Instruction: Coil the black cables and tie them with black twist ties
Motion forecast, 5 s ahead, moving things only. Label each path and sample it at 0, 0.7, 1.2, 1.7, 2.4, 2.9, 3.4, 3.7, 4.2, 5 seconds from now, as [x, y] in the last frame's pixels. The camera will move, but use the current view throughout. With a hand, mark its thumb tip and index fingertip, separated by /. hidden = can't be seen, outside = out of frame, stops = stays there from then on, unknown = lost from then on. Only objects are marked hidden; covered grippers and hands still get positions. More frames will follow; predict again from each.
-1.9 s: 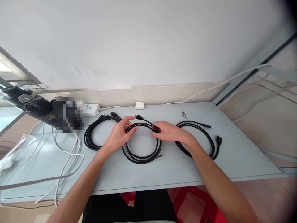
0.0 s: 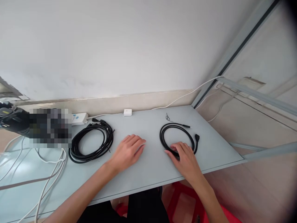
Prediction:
coiled black cable: [178, 140] [143, 149] [144, 149] [144, 148] [143, 152] [144, 153] [143, 150] stops
black twist tie: [168, 118] [168, 118] [168, 117] [169, 113] [143, 120] [138, 121] [134, 128] stops
left hand: [142, 146]/[147, 145] [130, 140]/[134, 136] [132, 140]/[136, 138] [131, 137]/[133, 131] [134, 135]/[136, 134] [135, 138]/[135, 135] [133, 129]/[135, 127] [133, 128]/[133, 127] [134, 128]/[134, 129] [136, 129]/[134, 131]
right hand: [168, 151]/[171, 150] [134, 162]/[141, 159] [166, 117]/[169, 118] [167, 108]/[170, 113] [142, 115]/[147, 121] [136, 124]/[142, 126] [133, 131]/[135, 133] [133, 130]/[134, 131] [134, 127]/[136, 129] [135, 127]/[137, 130]

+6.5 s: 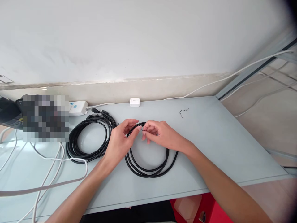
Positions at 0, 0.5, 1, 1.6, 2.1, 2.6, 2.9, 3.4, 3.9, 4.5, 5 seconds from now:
coiled black cable: [150, 150] [150, 149] [150, 149] [151, 150] [151, 150] [155, 151] [158, 153] [158, 153] [160, 158] stops
left hand: [142, 127]/[139, 124] [141, 124]/[140, 125] [140, 124]/[139, 125] [139, 122]/[143, 125] [140, 123]/[137, 130] [143, 126]/[140, 131] [145, 127]/[142, 132] [144, 129]/[143, 130] [146, 132]/[143, 131] [143, 133]/[146, 134] [142, 133]/[144, 135]
right hand: [144, 133]/[146, 135] [143, 131]/[145, 132] [142, 130]/[147, 130] [142, 129]/[146, 127] [142, 130]/[143, 128] [145, 129]/[143, 131] [146, 129]/[146, 131] [146, 126]/[146, 129] [144, 129]/[145, 132] [146, 135]/[148, 133] [145, 133]/[146, 136]

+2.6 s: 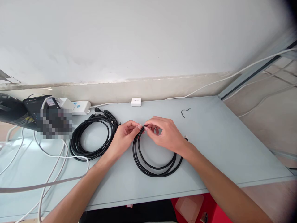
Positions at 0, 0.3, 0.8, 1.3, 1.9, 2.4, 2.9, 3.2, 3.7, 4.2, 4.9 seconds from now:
coiled black cable: [156, 150] [159, 152] [160, 152] [161, 157] stops
black twist tie: [143, 126] [144, 127] [145, 127] [146, 131] [146, 133] [144, 133] [146, 134] [144, 134] [144, 135] [143, 135] [141, 134]
left hand: [145, 125]/[142, 130] [146, 127]/[143, 131] [146, 128]/[145, 130] [147, 132]/[145, 131] [145, 133]/[147, 133] [144, 133]/[145, 134] [145, 134]/[146, 135] [145, 134]/[144, 135] [145, 133]/[142, 138] [141, 135]/[141, 138] [141, 132]/[140, 137]
right hand: [147, 128]/[144, 130] [148, 128]/[148, 131] [147, 125]/[148, 128] [146, 128]/[146, 132] [148, 134]/[150, 133] [147, 133]/[147, 136] [147, 134]/[146, 137] [148, 137]/[145, 137] [149, 136]/[147, 137] [148, 135]/[147, 137] [143, 135]/[143, 138]

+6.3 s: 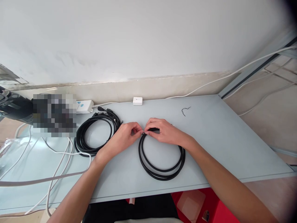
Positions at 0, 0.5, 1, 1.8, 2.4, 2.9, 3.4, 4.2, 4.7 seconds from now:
coiled black cable: [162, 154] [162, 154] [162, 153] [162, 154] [162, 154] [162, 154] [162, 153] [147, 144] [147, 144]
black twist tie: [185, 110] [185, 110] [185, 110] [185, 110] [185, 110] [185, 110] [185, 110] [181, 107] [154, 104]
left hand: [142, 132]/[141, 135] [142, 133]/[145, 134] [141, 131]/[142, 135] [145, 130]/[142, 134] [142, 130]/[138, 136] [144, 132]/[140, 138] [144, 131]/[144, 131] [138, 126]/[140, 120] [140, 122]/[139, 114]
right hand: [148, 132]/[146, 135] [148, 132]/[146, 135] [148, 132]/[146, 135] [147, 132]/[146, 135] [147, 133]/[146, 134] [147, 133]/[147, 135] [147, 130]/[147, 133] [181, 111]/[182, 114] [162, 108]/[164, 115]

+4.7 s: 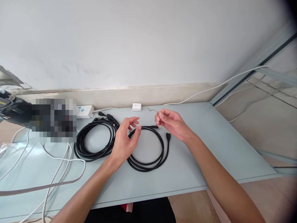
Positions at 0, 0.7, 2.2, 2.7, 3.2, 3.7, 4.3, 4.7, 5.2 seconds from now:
coiled black cable: [146, 148] [145, 147] [142, 134] [142, 134] [142, 135] [141, 136] [142, 138] stops
black twist tie: [153, 111] [155, 109] [149, 142] [148, 141] [149, 146] [151, 149] [152, 146] [153, 150] [150, 149]
left hand: [139, 127]/[139, 119] [158, 169]/[153, 161] [133, 141]/[146, 142] [145, 144]/[144, 146] [148, 148]/[145, 146] [153, 157]/[150, 149] [161, 157]/[151, 151] [155, 150]/[150, 154] [153, 151]/[150, 152]
right hand: [160, 114]/[161, 120] [161, 110]/[161, 111] [150, 137]/[153, 142] [149, 137]/[154, 143] [150, 140]/[156, 146] [151, 143]/[157, 147] [155, 149]/[160, 149] [156, 149]/[156, 152] [157, 148]/[152, 153]

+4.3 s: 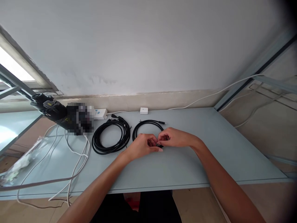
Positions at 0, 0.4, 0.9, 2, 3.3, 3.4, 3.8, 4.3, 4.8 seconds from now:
left hand: [166, 152]/[157, 147] [161, 145]/[156, 150] [159, 147]/[156, 149] [158, 148]/[156, 150] [156, 147]/[154, 149] [155, 147]/[154, 148] [153, 155]/[152, 154] [152, 151]/[152, 151] [153, 151]/[153, 151]
right hand: [161, 146]/[166, 147] [162, 146]/[162, 149] [162, 144]/[158, 149] [156, 144]/[158, 146] [159, 149]/[159, 152] [159, 148]/[159, 151] [159, 147]/[159, 151] [162, 145]/[159, 148] [161, 145]/[165, 150]

